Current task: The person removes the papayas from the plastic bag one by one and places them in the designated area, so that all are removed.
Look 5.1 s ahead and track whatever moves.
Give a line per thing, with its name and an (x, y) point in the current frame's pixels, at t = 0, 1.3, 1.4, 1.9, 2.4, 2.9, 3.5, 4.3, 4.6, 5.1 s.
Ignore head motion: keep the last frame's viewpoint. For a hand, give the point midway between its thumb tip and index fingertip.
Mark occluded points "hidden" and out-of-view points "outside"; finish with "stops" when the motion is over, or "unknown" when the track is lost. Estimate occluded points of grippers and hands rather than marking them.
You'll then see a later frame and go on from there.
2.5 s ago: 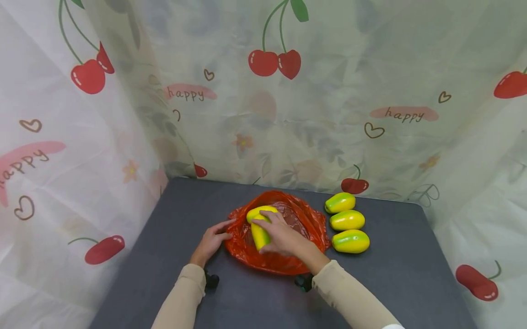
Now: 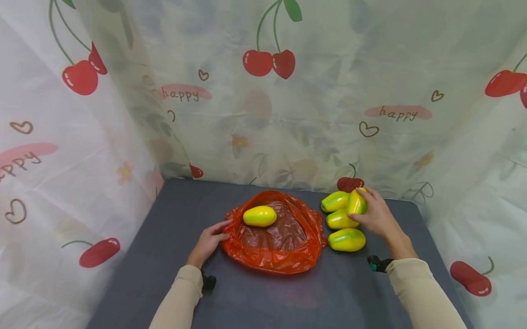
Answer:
yellow-green papaya: (357, 204) (372, 224) stops
right hand: (350, 201) (366, 218) (366, 218) (367, 217) (363, 213) (350, 210) (326, 207) (301, 208) (293, 207) unknown

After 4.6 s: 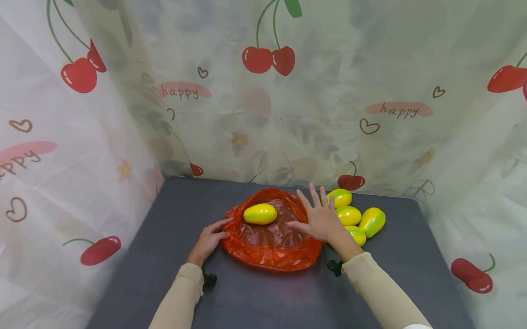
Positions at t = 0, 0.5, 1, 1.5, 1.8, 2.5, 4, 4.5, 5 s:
yellow-green papaya: (260, 214) (260, 214) (260, 214) (260, 214) (260, 214) (258, 214) (281, 210) (298, 208) (315, 210)

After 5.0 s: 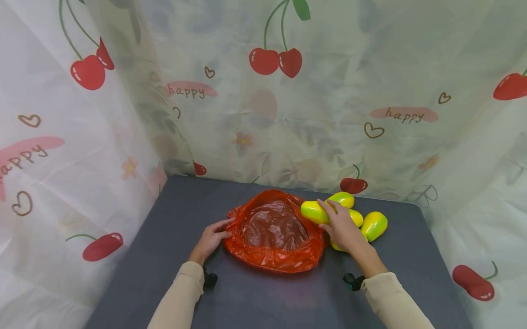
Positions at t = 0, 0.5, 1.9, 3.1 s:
yellow-green papaya: (317, 212) (336, 215) (381, 236) (384, 248)
right hand: (317, 212) (337, 215) (381, 235) (384, 247)

